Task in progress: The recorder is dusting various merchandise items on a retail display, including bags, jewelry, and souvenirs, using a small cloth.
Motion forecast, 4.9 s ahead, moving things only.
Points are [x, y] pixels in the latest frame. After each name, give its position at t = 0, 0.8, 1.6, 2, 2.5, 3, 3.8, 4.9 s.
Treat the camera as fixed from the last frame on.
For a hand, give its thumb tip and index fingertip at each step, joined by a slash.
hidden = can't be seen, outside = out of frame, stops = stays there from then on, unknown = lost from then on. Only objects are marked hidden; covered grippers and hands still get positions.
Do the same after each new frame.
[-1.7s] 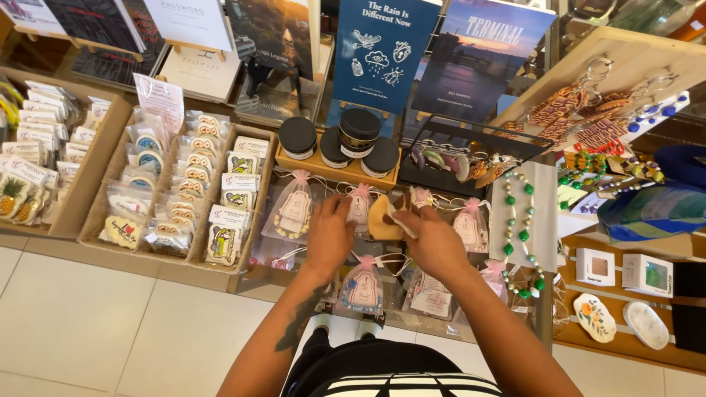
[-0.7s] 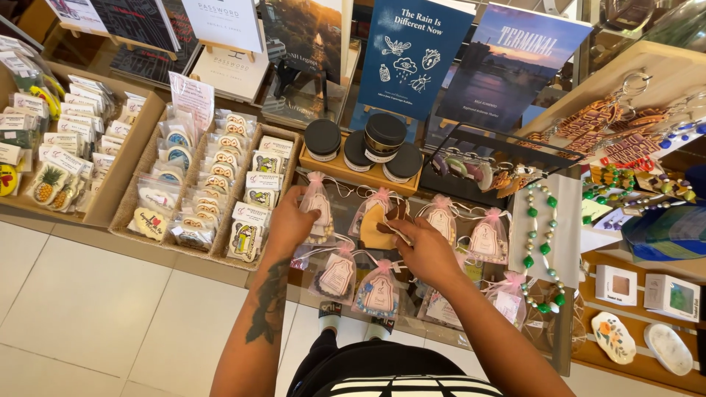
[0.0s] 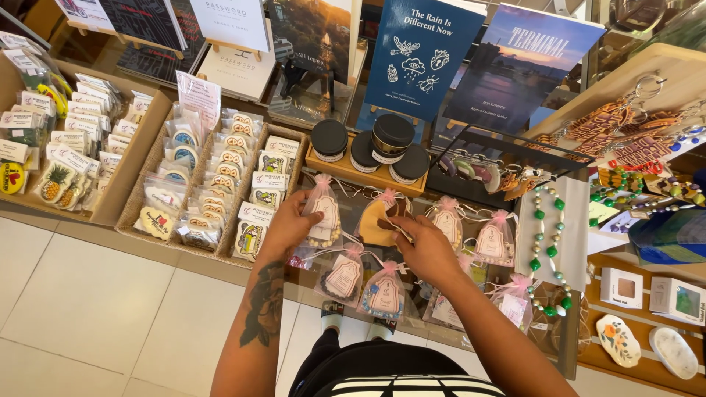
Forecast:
small tan and brown cloth: [381, 223] [383, 217] [406, 209] [403, 221] [390, 271] [402, 239] [409, 245] [434, 226]
pink pouch with blue bead bracelet: [384, 292] [384, 292] [384, 292] [384, 292] [384, 292] [391, 293] [385, 287] [382, 252]
left hand: [323, 214]/[320, 196] [318, 210]/[314, 178] [368, 238]/[375, 216] [363, 239]/[366, 218] [340, 287]/[352, 254] [371, 310]/[385, 274] [376, 269]/[376, 264] [366, 240]/[366, 239]
right hand: [395, 236]/[393, 218] [400, 232]/[390, 213] [420, 232]/[418, 208] [419, 240]/[414, 218] [418, 288]/[396, 269] [419, 257]/[412, 237] [429, 260]/[422, 239] [443, 246]/[434, 226]

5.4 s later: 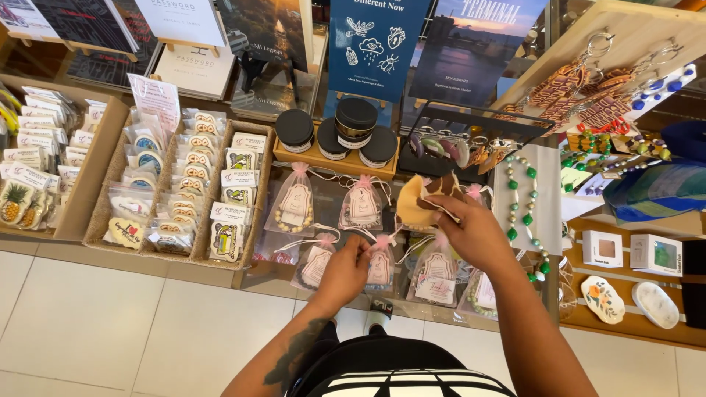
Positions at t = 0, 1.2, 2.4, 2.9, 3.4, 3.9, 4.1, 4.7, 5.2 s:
small tan and brown cloth: [424, 202] [329, 232] [339, 230] [343, 228] [288, 209] [264, 198] [267, 197] [263, 197] [209, 169]
pink pouch with blue bead bracelet: [378, 265] [366, 275] stops
packaged jeepney souvenir magnet: [226, 234] [226, 234] [226, 234] [226, 234] [226, 234] [226, 234] [226, 234] [224, 230] [223, 185]
left hand: [370, 253]/[365, 249] [321, 276]/[307, 252] [301, 215]/[311, 198] [273, 229]/[274, 214] [208, 213]/[213, 194] [214, 218]/[217, 195] [207, 219]/[211, 199] [207, 237]/[216, 209] [208, 193]/[207, 167]
right hand: [435, 218]/[430, 197] [350, 253]/[334, 233] [340, 232]/[339, 216] [349, 240]/[345, 227] [293, 217]/[292, 208] [265, 205]/[269, 198] [269, 203]/[274, 195] [265, 205]/[268, 202] [218, 193]/[220, 167]

